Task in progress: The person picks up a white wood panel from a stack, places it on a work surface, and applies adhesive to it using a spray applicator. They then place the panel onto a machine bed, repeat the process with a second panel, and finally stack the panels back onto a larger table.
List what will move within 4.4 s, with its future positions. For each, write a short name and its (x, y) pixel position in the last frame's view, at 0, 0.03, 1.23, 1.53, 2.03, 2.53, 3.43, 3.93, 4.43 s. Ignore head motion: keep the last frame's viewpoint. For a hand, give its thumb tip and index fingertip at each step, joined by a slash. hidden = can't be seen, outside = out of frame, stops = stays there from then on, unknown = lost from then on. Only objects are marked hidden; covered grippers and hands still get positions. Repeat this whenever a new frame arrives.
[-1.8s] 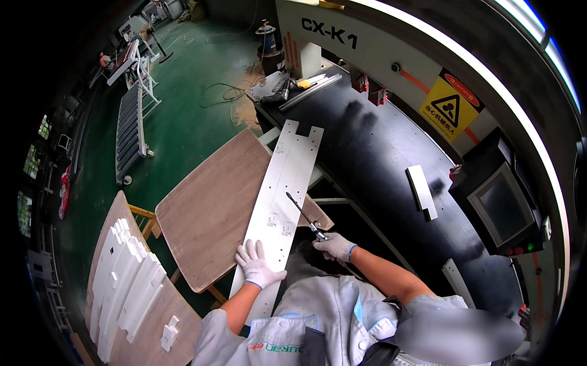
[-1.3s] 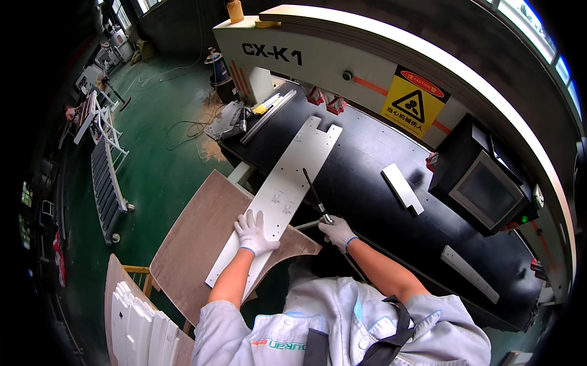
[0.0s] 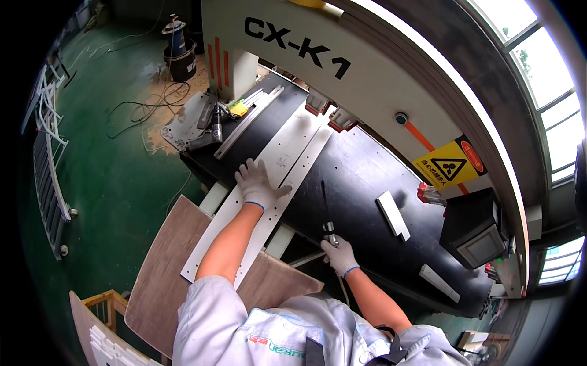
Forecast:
air blow gun with long black nozzle: (329, 229) (336, 228) (362, 187) (310, 140) (296, 142) (288, 120) (364, 193) (369, 185) (369, 222)
short white notched block: (393, 215) (393, 215) (361, 182) (307, 140) (303, 123) (310, 124) (320, 123) stops
long white drilled panel: (250, 176) (250, 178) (253, 162) (254, 165) (251, 177) stops
left hand: (283, 191)/(256, 161) (286, 196)/(257, 164) (265, 212)/(256, 170) (268, 211)/(259, 170) (277, 215)/(261, 175) (283, 215)/(264, 175) (284, 212)/(266, 173) stops
right hand: (322, 242)/(324, 241) (330, 241)/(332, 240) (366, 204)/(372, 192) (323, 157)/(322, 149) (309, 150)/(309, 147) (296, 132)/(295, 122) (354, 205)/(354, 205) (354, 193)/(351, 202) (362, 240)/(360, 242)

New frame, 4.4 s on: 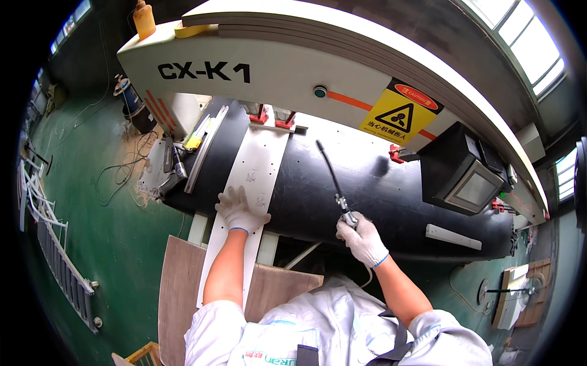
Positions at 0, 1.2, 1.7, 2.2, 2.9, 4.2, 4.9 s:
air blow gun with long black nozzle: (343, 205) (378, 229) (378, 221) (383, 222) (385, 222) (388, 223) (382, 228)
long white drilled panel: (262, 194) (262, 194) (262, 194) (262, 194) (262, 194) (262, 194) (257, 205)
left hand: (266, 218)/(239, 186) (239, 293)/(209, 290) (245, 283)/(221, 269) (258, 295)/(235, 277) (233, 273)/(218, 259) (200, 263)/(187, 257) (255, 256)/(218, 227)
right hand: (340, 225)/(341, 227) (369, 233)/(372, 243) (372, 224)/(371, 237) (379, 224)/(375, 236) (377, 223)/(373, 234) (381, 222)/(376, 234) (373, 229)/(372, 240)

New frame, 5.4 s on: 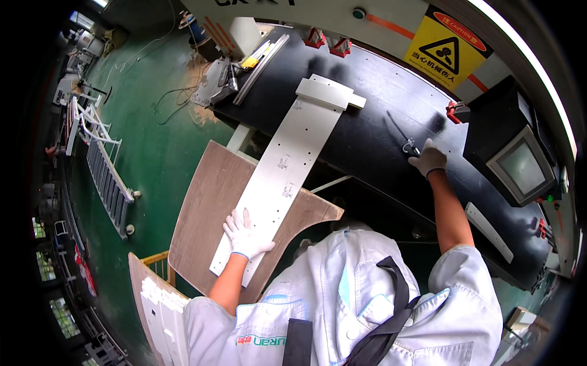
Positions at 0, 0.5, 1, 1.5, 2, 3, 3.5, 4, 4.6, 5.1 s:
air blow gun with long black nozzle: (411, 146) (426, 157) stops
short white notched block: (329, 93) (342, 123) (400, 155) stops
long white drilled panel: (294, 180) (283, 210) (296, 203) (284, 210) (415, 241) (477, 231) (478, 224) (474, 242) (478, 242) (483, 238)
long white drilled panel: (280, 171) (268, 202) (271, 194) (271, 194) (271, 194) (271, 194) (271, 194) (271, 194) (271, 194) (278, 195)
long white drilled panel: (267, 162) (254, 194) (252, 188) stops
left hand: (271, 245)/(241, 210) (271, 269)/(250, 252) (273, 264)/(260, 252) (255, 258)/(244, 247) (327, 257)/(331, 240) (455, 215)/(459, 207) (454, 211)/(458, 205) (454, 239)/(465, 225) (335, 209)/(326, 191) (285, 209)/(266, 197)
right hand: (410, 159)/(424, 146) (364, 145)/(369, 134) (365, 203)/(378, 187) (318, 239)/(323, 225) (394, 237)/(388, 233) (490, 248)/(491, 241) (494, 234)/(494, 232) (491, 253)/(493, 249) (459, 223)/(468, 209) (376, 248)/(379, 230)

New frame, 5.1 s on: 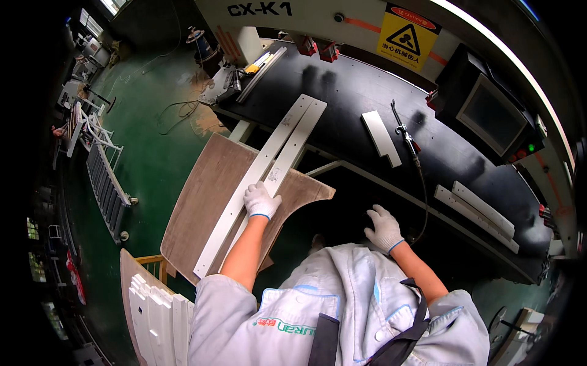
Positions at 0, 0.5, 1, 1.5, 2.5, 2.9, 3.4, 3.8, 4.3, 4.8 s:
long white drilled panel: (271, 180) (258, 193) (243, 192) (223, 178) (405, 256) (472, 272) (513, 229) (505, 194) (506, 202) (508, 201)
long white drilled panel: (250, 179) (250, 179) (250, 179) (250, 179) (351, 222) (433, 267) (483, 224) (470, 207) (473, 213) (468, 217)
left hand: (278, 197)/(260, 186) (273, 202)/(259, 190) (259, 201)/(244, 189) (238, 184)/(223, 174) (318, 230)/(331, 215) (421, 272)/(441, 268) (474, 239)/(474, 217) (448, 172)/(453, 163) (451, 180)/(459, 173) (456, 194)/(456, 178)
right hand: (369, 230)/(370, 212) (369, 239)/(374, 222) (369, 238)/(373, 221) (372, 242)/(377, 227) (353, 249)/(358, 222) (412, 304)/(422, 300) (496, 220)/(488, 224) (472, 197)/(469, 204) (487, 231)/(494, 224) (488, 215)/(487, 208)

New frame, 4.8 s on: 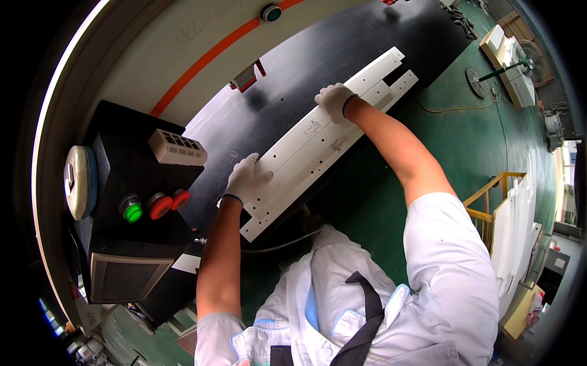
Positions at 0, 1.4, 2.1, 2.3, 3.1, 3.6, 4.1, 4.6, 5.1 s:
long white drilled panel: (307, 131) (252, 223) stops
left hand: (270, 179)/(254, 156) outside outside outside outside (348, 361)/(352, 356) (352, 355)/(354, 352) (356, 349)/(356, 347) outside/(320, 365)
right hand: (334, 111)/(325, 104) (287, 300)/(261, 306) outside outside outside/(274, 362) outside outside outside outside

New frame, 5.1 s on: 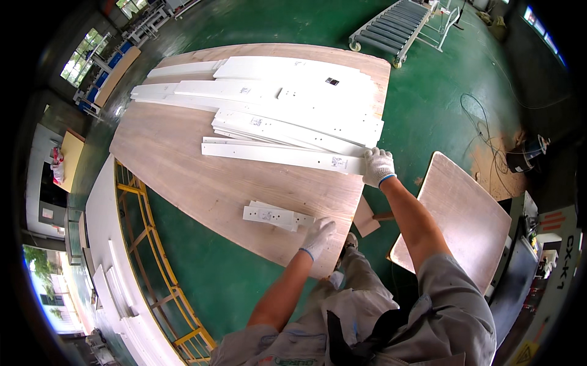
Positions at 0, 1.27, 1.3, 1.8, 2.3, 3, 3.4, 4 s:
bunch of long white panels: (286, 156) (387, 258) (395, 262) (470, 274) (499, 293) (498, 287) (500, 285) (514, 278)
left hand: (332, 222)/(332, 219) (313, 184)/(332, 177) (320, 184)/(337, 178) (450, 237)/(446, 238) (466, 285)/(481, 266) (471, 275)/(480, 261) (466, 279)/(476, 270) (489, 274)/(501, 263)
right hand: (369, 174)/(370, 157) (430, 316)/(438, 296) (432, 316)/(440, 296) (463, 337)/(465, 335) (466, 338)/(471, 340) (483, 300)/(481, 302) (479, 294)/(479, 303) (484, 283)/(489, 292)

